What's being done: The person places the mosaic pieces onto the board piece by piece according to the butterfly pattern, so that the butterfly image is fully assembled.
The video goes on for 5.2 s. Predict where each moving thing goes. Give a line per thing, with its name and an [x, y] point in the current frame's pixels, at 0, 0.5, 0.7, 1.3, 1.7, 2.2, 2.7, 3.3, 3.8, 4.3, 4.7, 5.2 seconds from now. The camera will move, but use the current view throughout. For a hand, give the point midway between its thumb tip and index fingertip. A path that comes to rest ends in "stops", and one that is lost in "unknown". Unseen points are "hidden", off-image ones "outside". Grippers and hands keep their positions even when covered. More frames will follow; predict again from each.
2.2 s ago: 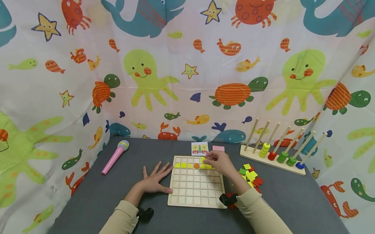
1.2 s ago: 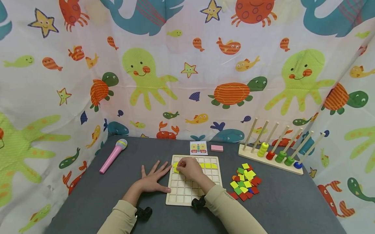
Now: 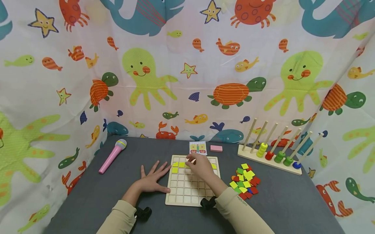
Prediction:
orange round tile: [236, 179] [236, 179] [236, 179] [235, 178] [234, 178] [217, 163] [198, 163] [183, 169] stops
right hand: [187, 160] [201, 163] [209, 164] [230, 174] [233, 176] [221, 163] [200, 161] [184, 167] [183, 169] [188, 165] [198, 162] [213, 168]

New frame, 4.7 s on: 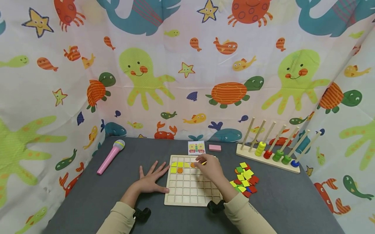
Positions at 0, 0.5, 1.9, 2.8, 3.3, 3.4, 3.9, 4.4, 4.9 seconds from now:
yellow square tile: [233, 184] hidden [232, 179] [189, 169] [187, 170] stops
right hand: [196, 162] [212, 168] [230, 179] [192, 165] [188, 168] [188, 168] [198, 162] [219, 163] [238, 166]

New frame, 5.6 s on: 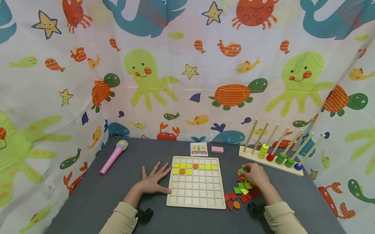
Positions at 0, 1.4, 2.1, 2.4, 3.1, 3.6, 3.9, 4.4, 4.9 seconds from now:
green square tile: [241, 170] [196, 171] stops
yellow square tile: [246, 167] [246, 167] [246, 167] [246, 167] [246, 166] [246, 166] [239, 162] [218, 165] [203, 171]
right hand: [242, 170] [198, 168] [198, 169] [205, 164] [235, 158] [244, 164] [239, 161] [220, 163] [205, 168]

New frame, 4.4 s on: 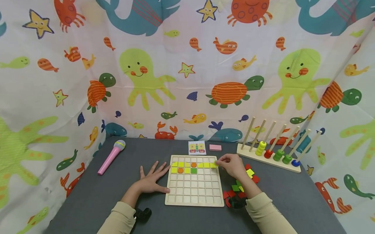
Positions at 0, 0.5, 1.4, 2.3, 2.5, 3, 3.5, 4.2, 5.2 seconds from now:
yellow square tile: [216, 163] [201, 169] stops
orange round tile: hidden hidden hidden [235, 169] [227, 167] [210, 171] stops
right hand: [218, 161] [203, 166] [219, 163] [235, 167] [229, 165] [212, 167] [208, 169] [229, 167] [248, 173]

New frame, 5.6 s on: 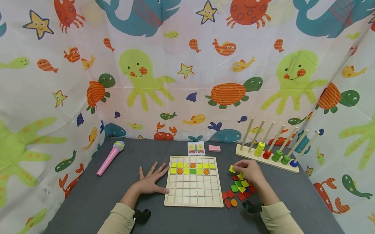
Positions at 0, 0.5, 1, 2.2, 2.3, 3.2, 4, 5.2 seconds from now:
yellow square tile: [233, 169] [215, 170] stops
yellow quarter-circle tile: hidden hidden hidden [243, 171] [242, 170] [207, 172] [175, 178] [174, 177]
right hand: [234, 166] [217, 166] [214, 168] [244, 174] [243, 174] [207, 168] [177, 174] [178, 173]

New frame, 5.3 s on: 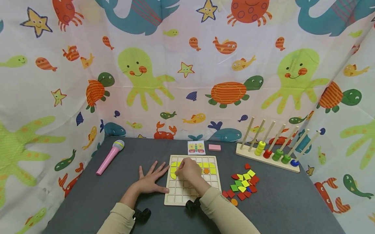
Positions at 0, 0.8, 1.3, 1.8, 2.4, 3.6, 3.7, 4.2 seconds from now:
yellow square tile: [240, 177] [240, 177] [240, 177] [241, 176] [226, 170] [180, 176] stops
right hand: [180, 171] [217, 167] [238, 174] [240, 176] [227, 168] [182, 173] stops

